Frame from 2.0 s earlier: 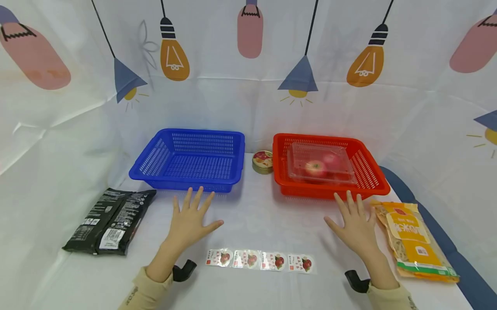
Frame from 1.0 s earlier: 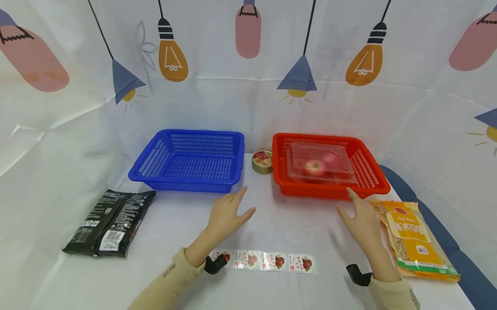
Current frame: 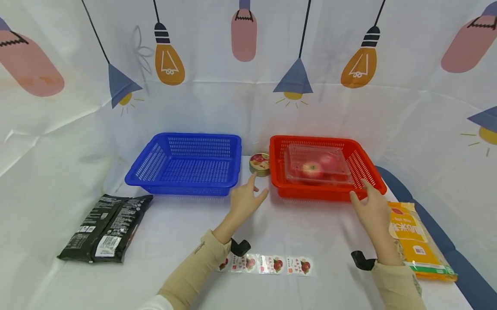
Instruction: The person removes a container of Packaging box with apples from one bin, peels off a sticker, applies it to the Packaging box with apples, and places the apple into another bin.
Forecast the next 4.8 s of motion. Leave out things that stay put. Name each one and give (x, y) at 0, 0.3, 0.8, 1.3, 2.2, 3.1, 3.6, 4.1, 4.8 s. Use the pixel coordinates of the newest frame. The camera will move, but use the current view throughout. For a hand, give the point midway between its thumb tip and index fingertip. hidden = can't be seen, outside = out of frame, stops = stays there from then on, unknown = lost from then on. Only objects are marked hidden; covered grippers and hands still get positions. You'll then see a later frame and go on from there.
left hand: (263, 182) (264, 178) (265, 177) (274, 170) (298, 160) (294, 163) (299, 165) stops
right hand: (362, 186) (372, 182) (380, 178) (389, 183) (387, 185) stops

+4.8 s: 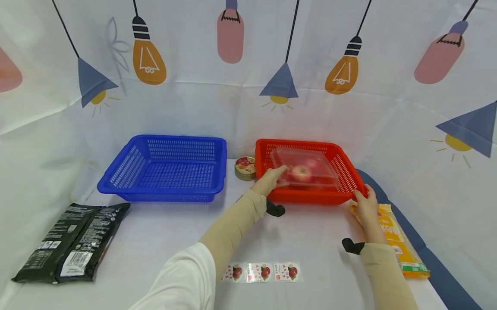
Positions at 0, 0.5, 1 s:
clear plastic box with two apples: (305, 168) (310, 161) (314, 157)
left hand: (289, 168) (291, 162) (293, 157)

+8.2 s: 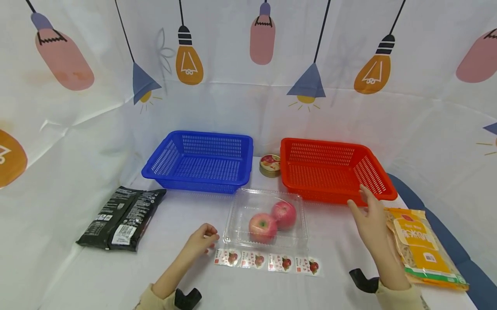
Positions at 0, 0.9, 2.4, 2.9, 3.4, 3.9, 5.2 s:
left hand: (217, 239) (225, 248) (230, 267) (226, 265) (225, 263) (224, 262) (221, 262)
right hand: (359, 193) (305, 230) (264, 281) (265, 282) stops

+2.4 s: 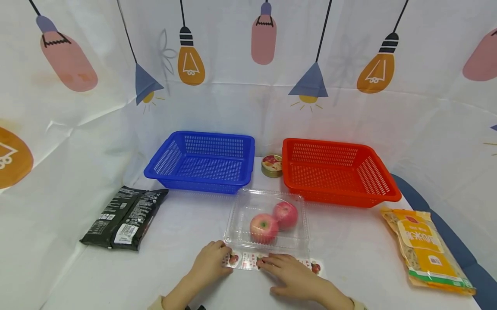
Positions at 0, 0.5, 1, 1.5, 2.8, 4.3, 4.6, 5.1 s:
left hand: (230, 268) (227, 266) (226, 263) (224, 262) (221, 262) (216, 267) (219, 268) (229, 259)
right hand: (265, 282) (265, 283) (266, 283) (266, 284) (267, 286) (266, 287) (266, 288) (266, 270)

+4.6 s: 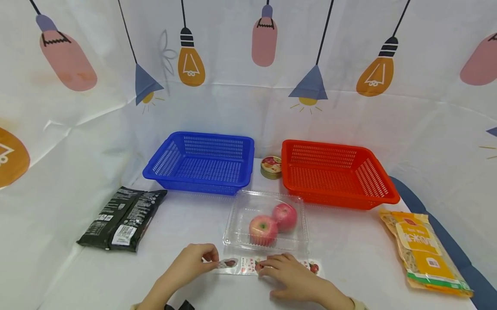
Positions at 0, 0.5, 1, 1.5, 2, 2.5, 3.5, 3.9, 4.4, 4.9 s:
white sticker with red fruit picture: (228, 263) (235, 260) (252, 236) (263, 222) (266, 216) stops
left hand: (218, 269) (228, 261) (247, 236) (256, 220) (261, 214) (264, 211) (265, 209) (265, 209) (262, 208) (260, 208)
right hand: (266, 290) (266, 272) (279, 228) (278, 218) (278, 212) (276, 209) (275, 212) (275, 213) (276, 216) (281, 219)

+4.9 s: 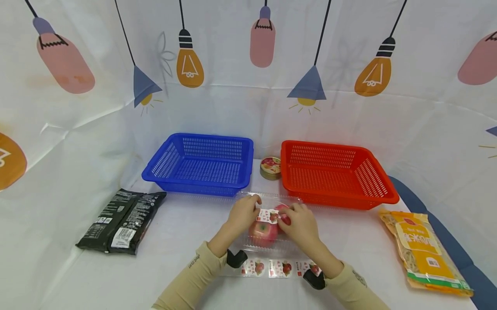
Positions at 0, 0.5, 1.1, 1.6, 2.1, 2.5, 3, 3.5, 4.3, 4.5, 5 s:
clear plastic box with two apples: (266, 224) (266, 224) (266, 224) (266, 224) (261, 230) (260, 230) (255, 217) (242, 179) (209, 151) (206, 149) (202, 153)
white sticker with red fruit picture: (269, 216) (269, 216) (269, 216) (269, 216) (265, 222) (263, 220) (259, 205) (246, 170) (212, 140) (209, 139) (205, 143)
left hand: (260, 209) (258, 207) (213, 190) (193, 188) (182, 187) (165, 183) (156, 182) stops
right hand: (281, 220) (302, 214) (306, 228) (303, 229) (301, 234) (302, 231) (299, 214) (283, 179) (240, 150) (236, 149) (227, 153)

